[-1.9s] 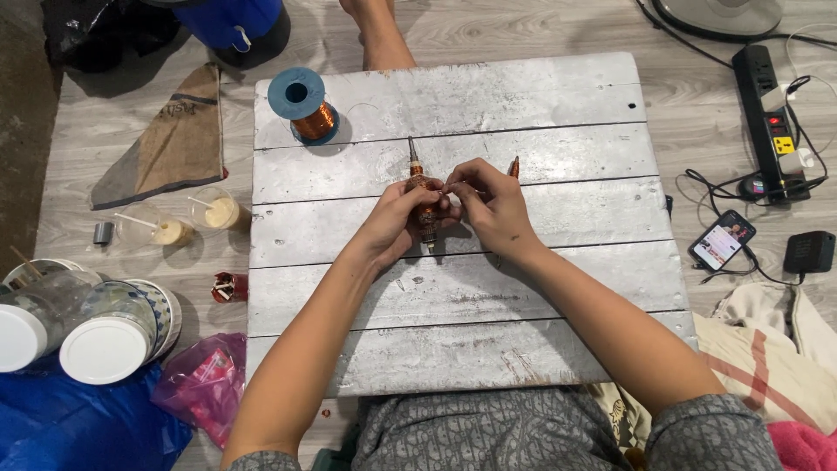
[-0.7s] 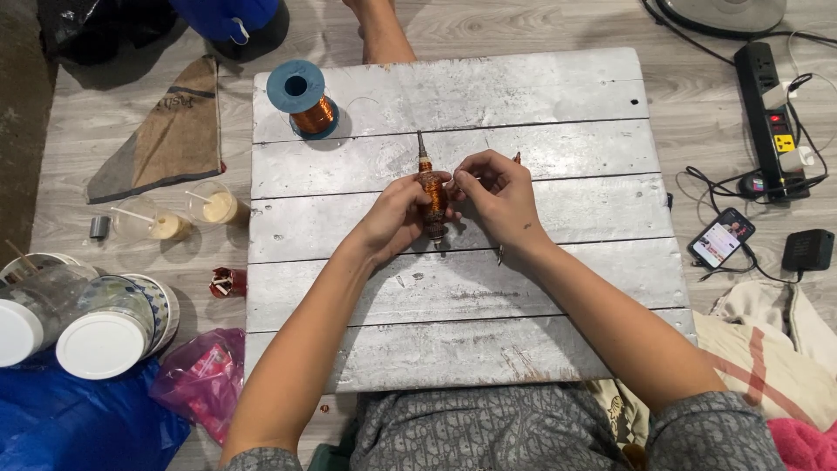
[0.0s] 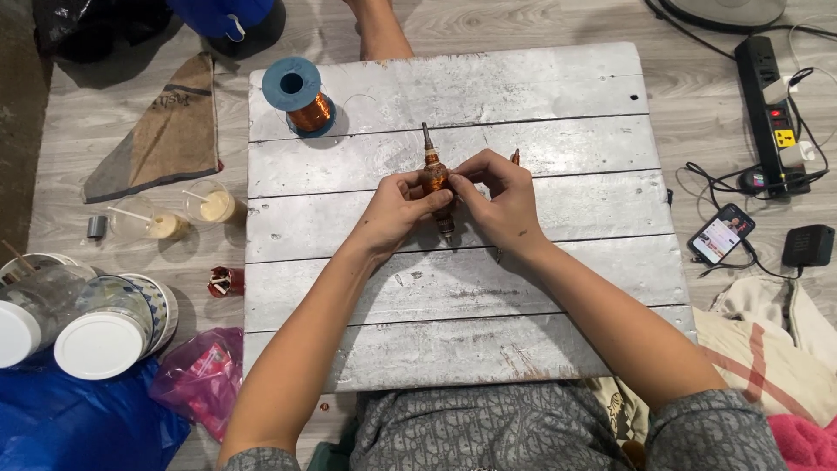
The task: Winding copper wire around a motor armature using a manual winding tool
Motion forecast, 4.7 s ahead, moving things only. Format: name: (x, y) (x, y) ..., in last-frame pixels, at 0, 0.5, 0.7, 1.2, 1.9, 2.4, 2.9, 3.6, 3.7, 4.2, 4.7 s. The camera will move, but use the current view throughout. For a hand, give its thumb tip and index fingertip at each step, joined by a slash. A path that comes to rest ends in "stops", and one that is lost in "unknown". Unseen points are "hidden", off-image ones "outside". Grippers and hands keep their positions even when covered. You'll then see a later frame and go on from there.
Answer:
copper-wound motor armature: (437, 187) (437, 187) (442, 188) (453, 187) (459, 200) (471, 214) (475, 213) (472, 223) stops
left hand: (455, 194)/(451, 179) (459, 196)/(448, 182) (462, 195)/(453, 183) (456, 195)/(457, 169) (459, 204)/(474, 180) (460, 231)/(483, 206) (467, 231)/(488, 196) (465, 239)/(484, 209) (468, 240)/(487, 213) (471, 243)/(484, 213) (467, 245)/(479, 205)
right hand: (451, 180)/(450, 176) (449, 180)/(451, 176) (452, 177)/(453, 174) (472, 165)/(474, 170) (497, 196)/(490, 195) (513, 204)/(518, 199) (501, 198)/(511, 202) (508, 221)/(507, 227) (509, 223)/(508, 226) (503, 228)/(504, 230) (508, 223)/(507, 227)

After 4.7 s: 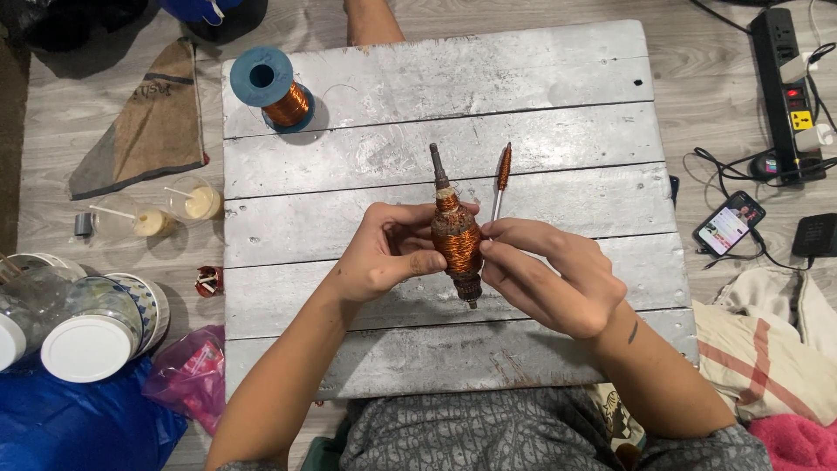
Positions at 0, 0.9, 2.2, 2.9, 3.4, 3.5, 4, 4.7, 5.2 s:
right hand: (490, 242)/(488, 248) (503, 228)/(488, 232) (490, 228)/(487, 223) (494, 228)/(497, 222) (485, 231)/(512, 234) (485, 228)/(517, 239) (475, 227)/(477, 224) (497, 205)/(489, 214) (507, 201)/(494, 193)

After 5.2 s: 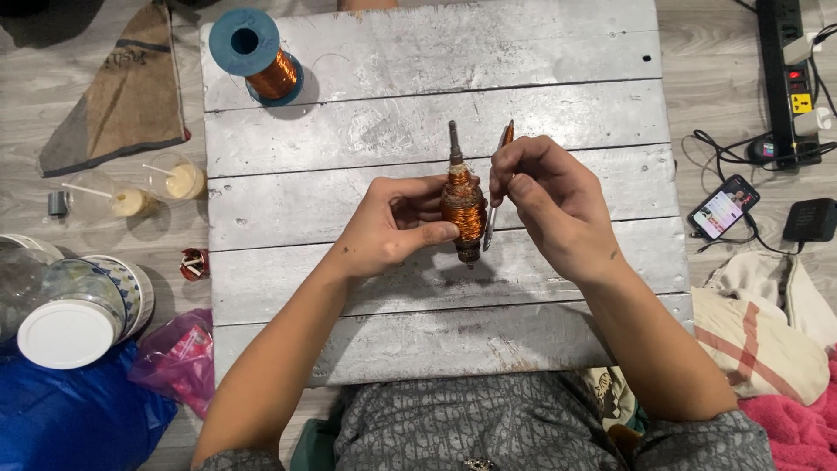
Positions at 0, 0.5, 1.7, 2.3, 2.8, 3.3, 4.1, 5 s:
copper-wound motor armature: (463, 208) (441, 162) (381, 182) (387, 178) stops
thin metal tool wrapped in copper wire: (498, 183) (498, 183) (498, 183) (487, 183) (510, 172) (481, 213) (468, 210) (464, 208)
left hand: (456, 233)/(465, 181) (453, 193)/(441, 130) (296, 215)/(293, 165) (306, 185)/(285, 255) (435, 229)/(446, 222) (451, 229)/(455, 197) (444, 225)/(451, 202) (444, 226)/(449, 201)
right hand: (514, 178)/(500, 169) (447, 209)/(463, 147) (407, 193)/(394, 161) (488, 142)/(521, 155) (511, 183)/(522, 189) (500, 217)/(498, 212) (484, 205)/(480, 201) (479, 194)/(471, 198)

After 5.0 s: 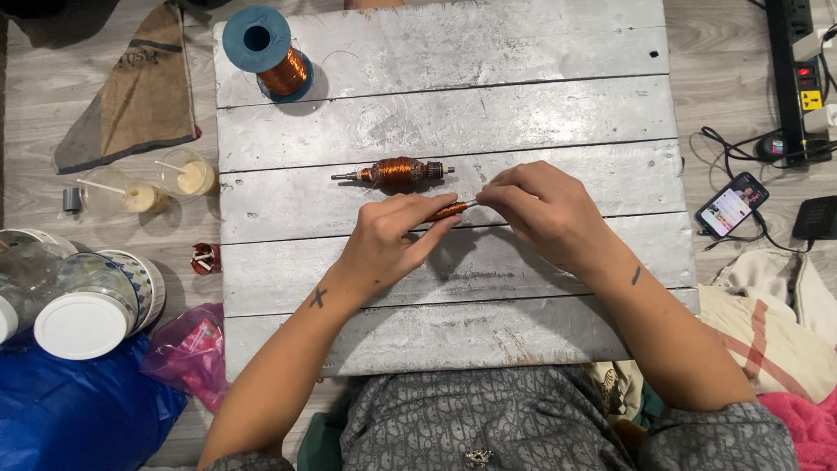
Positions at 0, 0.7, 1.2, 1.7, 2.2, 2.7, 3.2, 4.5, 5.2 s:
thin metal tool wrapped in copper wire: (473, 204) (490, 192) (467, 205) (465, 205) (480, 195) (474, 196) (480, 199) (451, 217) (450, 238)
left hand: (453, 222)/(458, 197) (448, 217)/(456, 190) (453, 224)/(460, 203) (448, 221)/(455, 203) (443, 217)/(453, 194) (437, 211)/(447, 195) (442, 218)/(451, 191) (451, 210)/(468, 199) (443, 212)/(462, 255)
right hand: (489, 190)/(481, 194) (501, 178)/(496, 184) (474, 205)/(461, 194) (462, 205)/(457, 192) (496, 181)/(486, 183) (488, 184)/(473, 189) (493, 183)/(483, 193) (450, 233)/(436, 246) (495, 218)/(482, 176)

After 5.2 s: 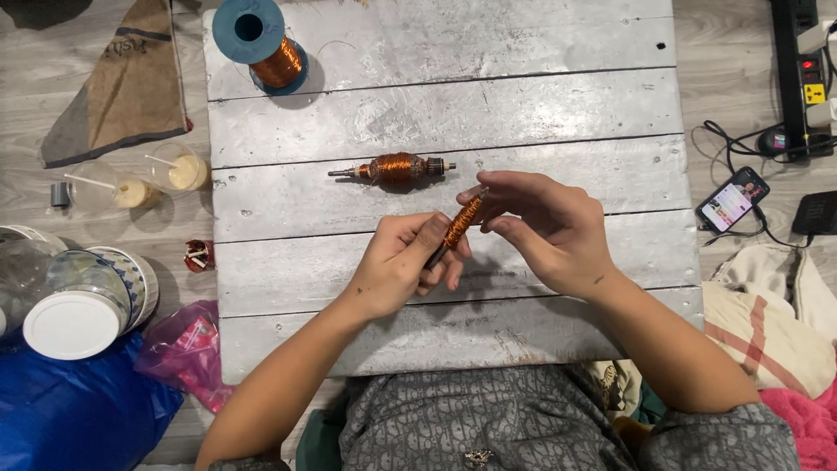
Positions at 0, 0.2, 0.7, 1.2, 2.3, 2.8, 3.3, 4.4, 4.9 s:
thin metal tool wrapped in copper wire: (451, 241) (462, 238) (454, 239) (450, 236) (461, 219) (452, 225) (442, 232) (425, 238) (425, 238)
left hand: (444, 212)/(463, 256) (455, 226)/(477, 256) (452, 252)/(453, 233) (452, 242)/(456, 224) (452, 237)/(453, 205) (437, 229)/(434, 226) (431, 233)/(437, 225) (415, 239)/(426, 237) (414, 241)/(424, 237)
right hand: (498, 219)/(484, 175) (496, 220)/(485, 186) (506, 219)/(507, 207) (513, 223)/(524, 210) (532, 198)/(544, 192) (524, 199)/(536, 197) (495, 228)/(498, 217) (490, 231)/(490, 226) (495, 233)/(499, 229)

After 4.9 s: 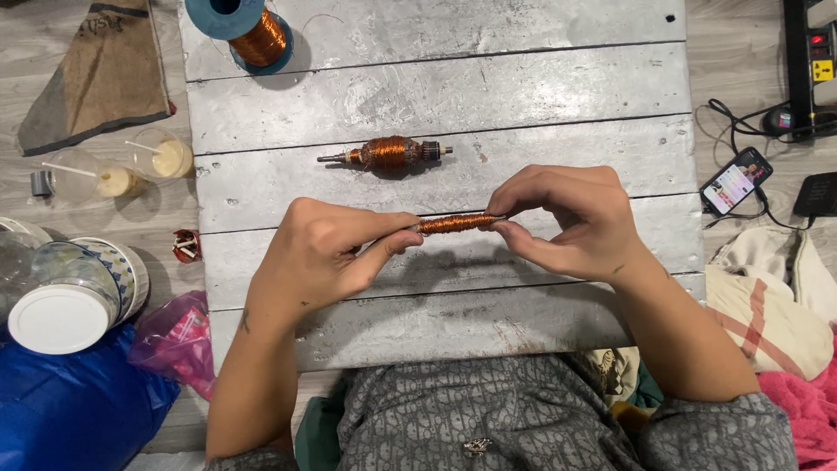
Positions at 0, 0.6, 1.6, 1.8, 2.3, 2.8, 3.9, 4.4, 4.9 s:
thin metal tool wrapped in copper wire: (421, 226) (417, 218) (432, 228) (434, 229) (464, 233) (443, 220) (448, 188) (436, 211) (441, 213)
left hand: (410, 230)/(420, 225) (406, 217)/(416, 214) (417, 221)/(424, 220) (421, 226)/(426, 224) (445, 228)/(441, 229) (437, 230)/(443, 259) (437, 194)/(413, 131) (412, 193)/(422, 166) (410, 188)/(411, 153)
right hand: (496, 220)/(500, 216) (503, 213)/(506, 192) (464, 235)/(455, 216) (469, 233)/(463, 219) (480, 251)/(489, 236) (454, 177)/(476, 199) (459, 197)/(460, 187) (464, 233)/(443, 232) (462, 217)/(441, 251)

